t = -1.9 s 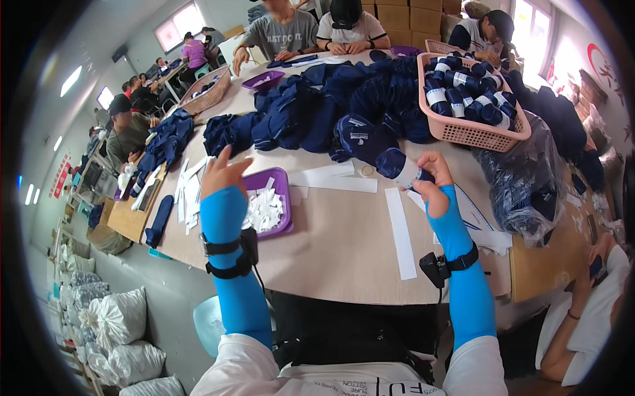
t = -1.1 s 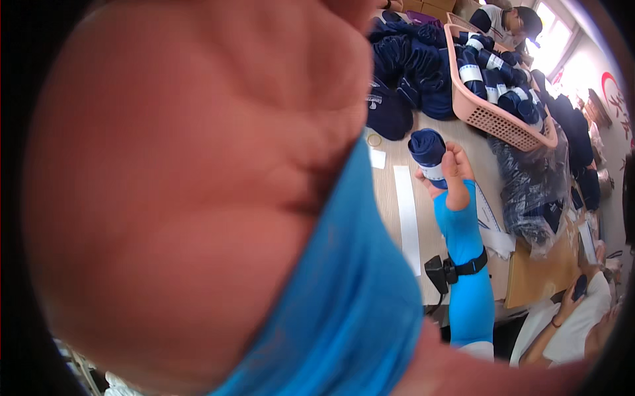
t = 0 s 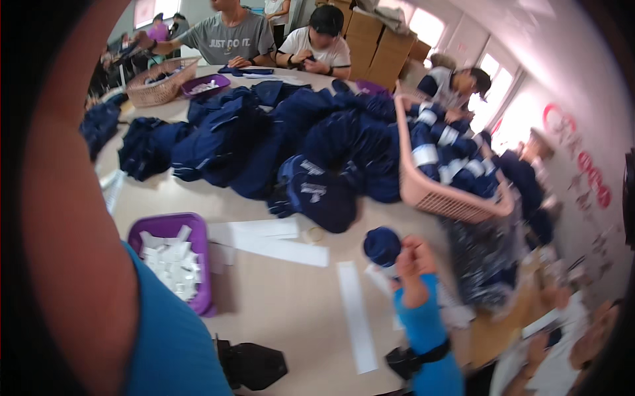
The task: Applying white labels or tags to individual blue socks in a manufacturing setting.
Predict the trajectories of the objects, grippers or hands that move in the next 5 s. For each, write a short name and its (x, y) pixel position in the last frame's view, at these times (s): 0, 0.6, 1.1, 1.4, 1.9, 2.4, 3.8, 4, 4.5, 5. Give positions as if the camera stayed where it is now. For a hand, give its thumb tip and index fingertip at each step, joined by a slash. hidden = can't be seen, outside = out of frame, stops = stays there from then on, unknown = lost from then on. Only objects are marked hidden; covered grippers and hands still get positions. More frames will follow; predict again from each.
rolled navy bundle with white label: (385, 250) (363, 229) (410, 202) (449, 141) stops
navy blue sock: hidden hidden hidden hidden hidden hidden (358, 151) (362, 305) (290, 313) (312, 336)
long white paper label strip: (355, 316) (355, 316) (355, 316) (355, 316) (354, 316) (365, 279) (363, 273) (367, 277) stops
right hand: (396, 252)/(400, 244) (377, 235)/(381, 231) (424, 206)/(427, 200) (409, 201)/(451, 149) (315, 308)/(331, 303) (325, 292)/(341, 284) (345, 266)/(356, 255) (369, 247)/(381, 234) (345, 356)/(331, 339) (355, 375)/(351, 371)

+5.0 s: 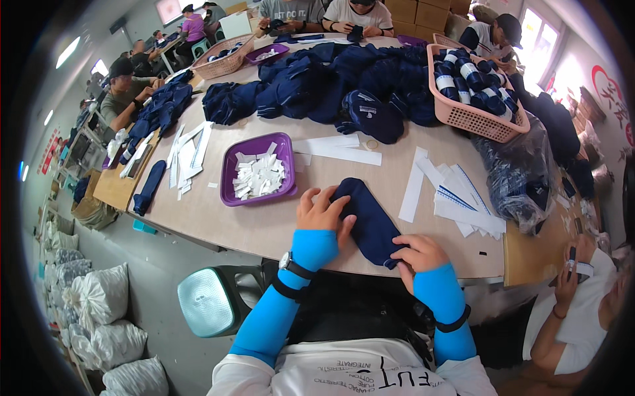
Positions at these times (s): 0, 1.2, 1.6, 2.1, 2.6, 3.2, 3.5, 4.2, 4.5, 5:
navy blue sock: (369, 222) (372, 223) (372, 222) (367, 217) (371, 223) (372, 197) (348, 190) (339, 196) (338, 193) (333, 208)
left hand: (348, 219)/(345, 194) (345, 214)/(340, 192) (341, 211)/(338, 191) (371, 239)/(374, 206) (352, 203)/(351, 173) (356, 166)/(352, 152) (339, 220)/(346, 210) (341, 178)/(340, 163) (353, 212)/(361, 190) (379, 255)/(359, 213)
right hand: (402, 262)/(398, 258) (411, 259)/(408, 254) (413, 258)/(407, 251) (397, 262)/(397, 258) (401, 267)/(403, 260) (415, 254)/(418, 253) (416, 251)/(419, 252) (417, 252)/(419, 249) (417, 253)/(419, 249) (410, 251)/(411, 245)

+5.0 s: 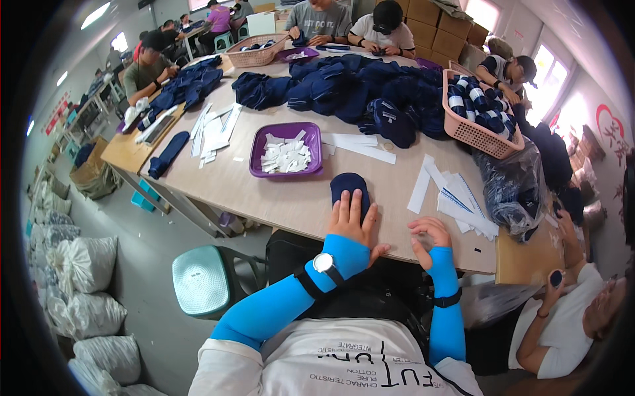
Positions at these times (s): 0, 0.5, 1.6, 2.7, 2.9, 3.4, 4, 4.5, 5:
navy eye mask with white logo: hidden hidden hidden hidden (569, 178) (439, 171) (391, 191) (407, 195) (390, 202)
left hand: (385, 242)/(372, 202) (397, 231)/(378, 190) (370, 235)/(368, 198) (374, 237)/(371, 201) (376, 238)/(373, 203) (383, 221)/(375, 188) (391, 214)/(378, 189) (314, 201)/(318, 214) (380, 214)/(378, 208)
right hand: (414, 240)/(416, 235) (417, 243)/(416, 220) (425, 318)/(434, 302) (548, 200)/(546, 192) (569, 167)/(571, 166) (455, 157)/(453, 146) (402, 205)/(374, 197) (437, 178)/(429, 181) (392, 202)/(382, 197)

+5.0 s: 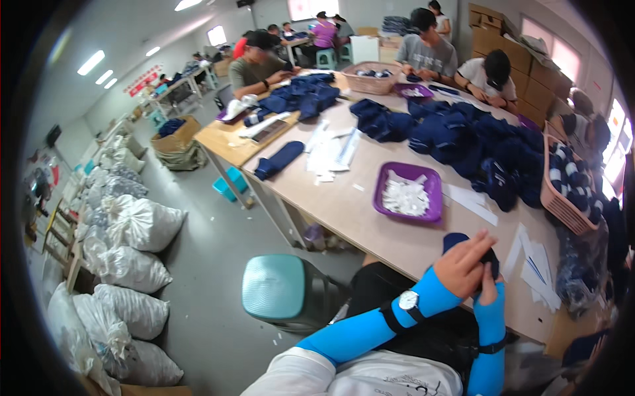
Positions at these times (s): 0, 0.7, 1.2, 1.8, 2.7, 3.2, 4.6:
navy eye mask with white logo: (486, 261) (469, 253) (476, 253) (477, 253) (473, 250) (478, 254) (478, 274)
left hand: (478, 271)/(479, 266) (472, 276)/(479, 262) (478, 277)/(490, 261) (464, 267)/(477, 258) (473, 275)/(483, 265) (473, 279)/(486, 266) (449, 288)/(463, 260)
right hand: (487, 261)/(477, 254) (493, 257)/(473, 251) (500, 262)/(477, 262) (479, 262)/(472, 259) (492, 255)/(475, 257) (492, 261)/(477, 260) (479, 306)/(482, 292)

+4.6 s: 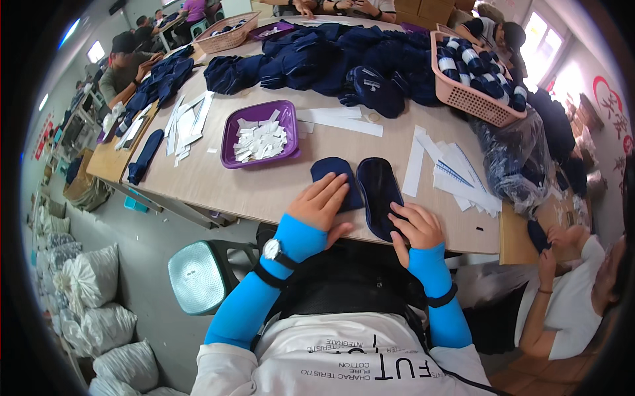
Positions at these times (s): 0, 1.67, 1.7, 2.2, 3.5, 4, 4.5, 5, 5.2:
navy blue sock: (335, 183) (384, 206) (383, 207) (381, 207) (385, 216) (384, 214) (384, 207) (385, 202) hidden
left hand: (348, 224)/(352, 188) (366, 242)/(391, 222) (367, 239)/(388, 222) (373, 230)/(381, 224) (380, 239)/(383, 226) (378, 210)/(378, 205) (376, 216)/(381, 202) (380, 189)/(371, 193) (382, 182)/(368, 189)
right hand: (397, 234)/(393, 218) (391, 249)/(397, 234) (391, 250)/(396, 235) (391, 237)/(396, 231) (388, 237)/(396, 228) (392, 200)/(402, 220) (390, 204)/(395, 202) (390, 189)/(393, 193) (391, 188)/(394, 191)

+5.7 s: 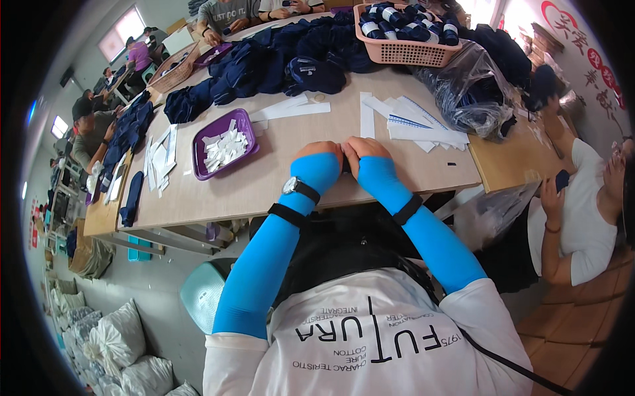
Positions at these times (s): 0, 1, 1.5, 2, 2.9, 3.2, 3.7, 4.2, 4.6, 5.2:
navy eye mask with white logo: (346, 162) (356, 185) (360, 175) (358, 200) (360, 182) (371, 176) (366, 183) (371, 178) (433, 156) (432, 154)
long white paper label strip: (367, 121) (367, 121) (367, 121) (367, 121) (367, 121) (367, 121) (367, 121) (367, 121) (367, 121) (365, 169)
left hand: (337, 147)/(329, 159) (356, 202)/(351, 177) (350, 192)/(350, 159) (363, 217)/(357, 186) (364, 207)/(363, 177) (373, 199)/(358, 160) (371, 200)/(367, 175) (366, 196)/(366, 181) (368, 193)/(369, 151) (370, 212)/(384, 199)
right hand: (343, 144)/(350, 148) (352, 156)/(358, 164) (358, 200)/(370, 171) (374, 217)/(391, 212) (356, 193)/(362, 185) (369, 184)/(385, 180) (379, 193)/(378, 155) (372, 188)/(358, 165) (433, 162)/(428, 149) (438, 159)/(428, 149)

